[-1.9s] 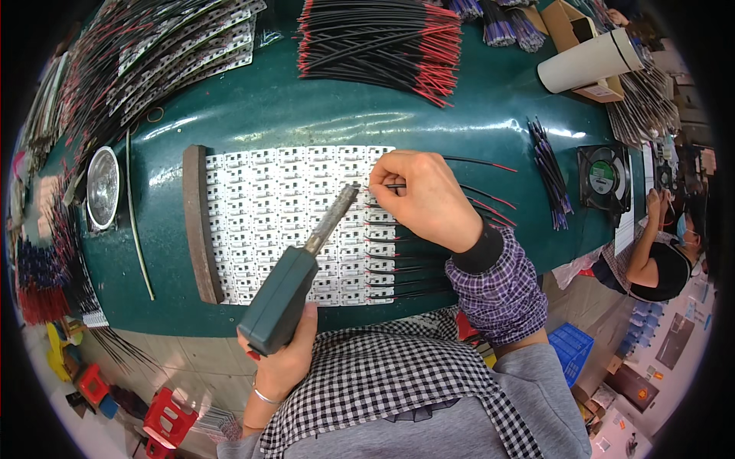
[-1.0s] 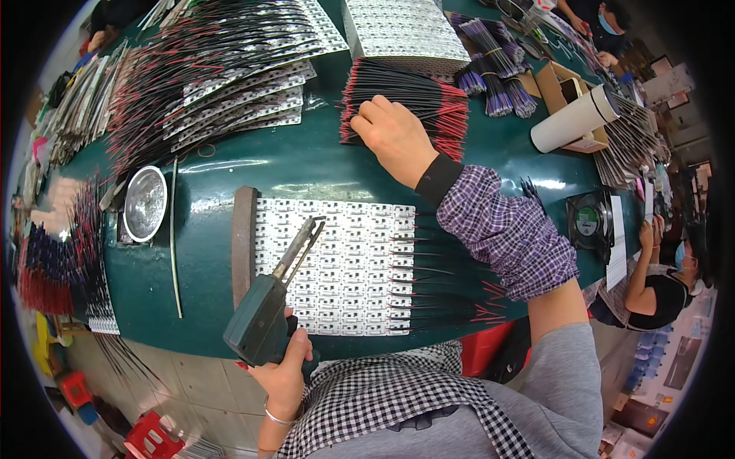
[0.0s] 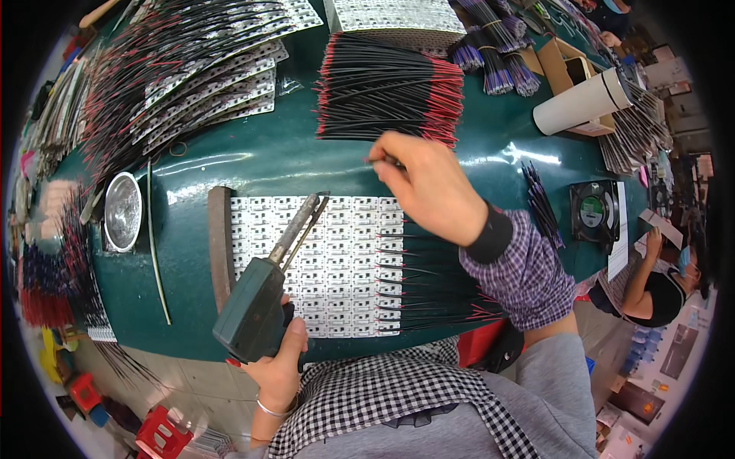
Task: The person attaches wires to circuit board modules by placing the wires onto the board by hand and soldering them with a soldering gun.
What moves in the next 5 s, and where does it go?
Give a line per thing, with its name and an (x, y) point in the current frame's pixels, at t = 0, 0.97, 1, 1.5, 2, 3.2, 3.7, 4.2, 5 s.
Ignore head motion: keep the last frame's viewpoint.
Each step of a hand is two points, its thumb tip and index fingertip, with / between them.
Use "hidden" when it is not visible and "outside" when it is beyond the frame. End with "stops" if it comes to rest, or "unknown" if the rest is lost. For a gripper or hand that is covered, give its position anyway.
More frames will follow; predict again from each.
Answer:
green soldering gun: (262, 289) (310, 284) (310, 284) (320, 279) (309, 286) (299, 291) (305, 290) (309, 291) (321, 288)
small bunch of red-tipped black wires: (419, 174) (435, 203) (434, 204) (434, 203) (432, 202) (438, 202) (436, 225) stops
left hand: (298, 320)/(271, 291) (326, 318)/(311, 295) (327, 319)/(313, 296) (336, 313)/(326, 304) (330, 318)/(322, 308) (318, 321)/(303, 298) (323, 324)/(308, 300) (329, 323)/(319, 311) (337, 320)/(327, 314)
right hand: (382, 163)/(382, 157) (390, 202)/(395, 196) (390, 203)/(394, 196) (390, 202)/(393, 197) (391, 200)/(393, 196) (398, 199)/(394, 190) (392, 218)/(397, 208) stops

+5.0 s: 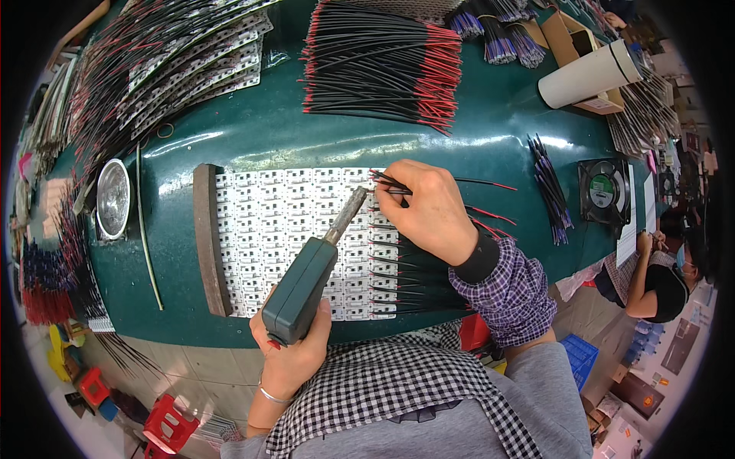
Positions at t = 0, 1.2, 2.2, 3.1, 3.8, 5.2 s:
green soldering gun: (309, 270) (268, 296) (270, 269) (278, 264) stops
small bunch of red-tipped black wires: (430, 195) (426, 193) (412, 174) (402, 174) (403, 174) (400, 161)
left hand: (326, 304)/(316, 298) (304, 318)/(290, 304) (290, 305)/(269, 279) (299, 299)/(277, 273) (304, 296)/(293, 289) (300, 299)/(287, 278)
right hand: (383, 190)/(391, 186) (382, 189)/(388, 187) (361, 171)/(367, 170) (358, 174)/(362, 172) (359, 173)/(361, 172) (357, 169)/(364, 163)

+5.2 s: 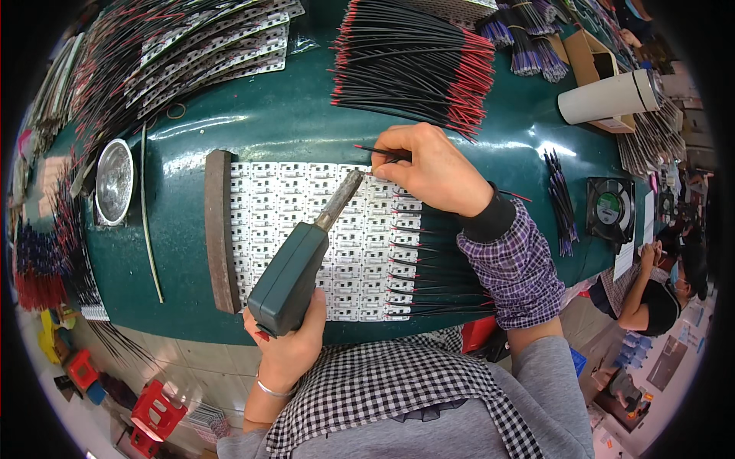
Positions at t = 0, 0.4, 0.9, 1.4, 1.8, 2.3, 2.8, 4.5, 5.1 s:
green soldering gun: (299, 259) (297, 259) (300, 258) (301, 261) (292, 266) (273, 273) (289, 273) (293, 275) (303, 274)
small bunch of red-tipped black wires: (427, 164) (428, 170) (425, 175) (426, 178) (426, 178) (445, 188) (434, 203) hidden (435, 181)
left hand: (314, 296)/(303, 274) (319, 294)/(308, 285) (322, 294)/(311, 289) (321, 297)/(310, 285) (316, 298)/(305, 290) (305, 299)/(289, 288) (307, 307)/(289, 283) (318, 305)/(308, 301) (322, 306)/(311, 304)
right hand: (384, 168)/(390, 162) (384, 171)/(387, 168) (384, 172)/(386, 170) (384, 175)/(386, 174) (383, 176)/(388, 174) (407, 174)/(394, 150) (386, 192)/(390, 191) unknown

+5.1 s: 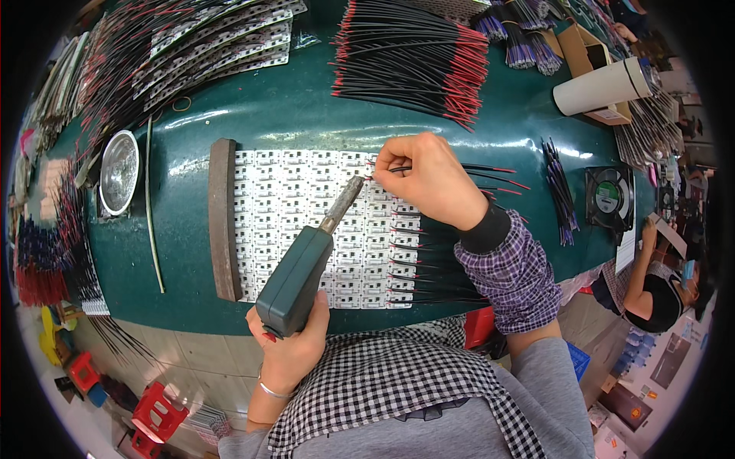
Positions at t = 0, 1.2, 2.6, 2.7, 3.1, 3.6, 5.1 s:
green soldering gun: (304, 262) (251, 269) (251, 276) (241, 283) (241, 271) (286, 280) (299, 276)
thick bunch of red-tipped black wires: hidden hidden (409, 80) (419, 85) (435, 194) (426, 212) (422, 191)
left hand: (323, 294)/(312, 292) (284, 294)/(260, 273) (282, 299)/(258, 279) (278, 308)/(251, 282) (274, 309)/(246, 268) (308, 312)/(286, 284) (317, 310)/(300, 285)
right hand: (383, 175)/(385, 175) (373, 50)/(376, 47) (379, 119)/(382, 111) (378, 123)/(380, 113) (377, 189)/(383, 177) (378, 201)/(384, 189) (381, 182)/(385, 178)

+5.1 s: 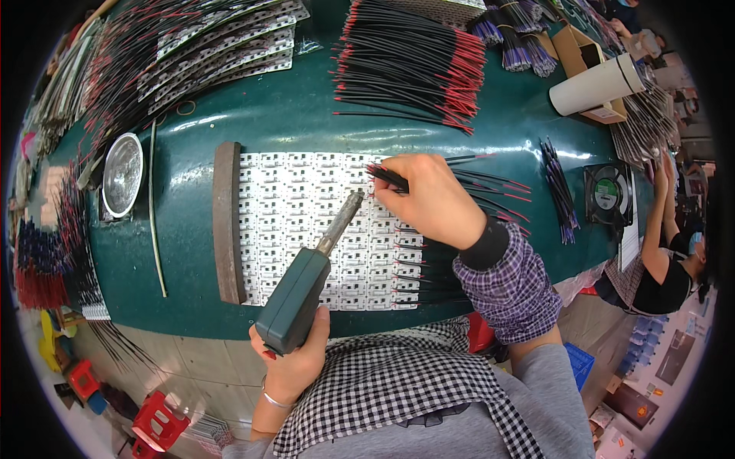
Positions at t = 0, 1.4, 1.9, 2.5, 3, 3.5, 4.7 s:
green soldering gun: (303, 281) (289, 294) (303, 291) (309, 291) (303, 293) (311, 298) (296, 304)
thick bunch of red-tipped black wires: (425, 194) (429, 224) (425, 221) (425, 219) (424, 205) (428, 211) (429, 237)
left hand: (322, 315)/(304, 289) (310, 321)/(293, 299) (322, 323)/(305, 300) (326, 320)/(318, 311) (322, 320)/(310, 310) (329, 323)/(319, 319) (317, 335)/(298, 311)
right hand: (385, 185)/(388, 182) (391, 216)/(386, 204) (386, 215)/(389, 205) (386, 215)/(389, 205) (383, 204)/(386, 196) (385, 205)/(390, 199) (393, 232)/(388, 220)

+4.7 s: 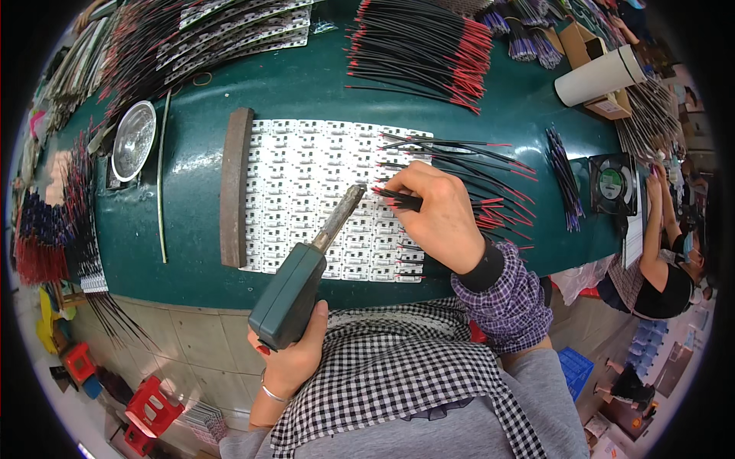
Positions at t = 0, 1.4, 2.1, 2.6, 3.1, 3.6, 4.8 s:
green soldering gun: (297, 277) (309, 279) (283, 287) (295, 288) (295, 289) (309, 285) (299, 295)
thick bunch of red-tipped black wires: (434, 211) (429, 197) (445, 203) (431, 225) (433, 226) (427, 223) (426, 210)
left hand: (317, 310)/(299, 283) (325, 306)/(316, 299) (310, 311)/(295, 297) (314, 319)/(297, 294) (317, 321)/(299, 295) (325, 314)/(315, 306) (321, 321)/(312, 314)
right hand: (398, 205)/(394, 193) (391, 196)/(392, 186) (418, 203)/(408, 182) (394, 217)/(395, 208) (395, 218)/(393, 206) (386, 213)/(393, 202) (384, 206)/(396, 204)

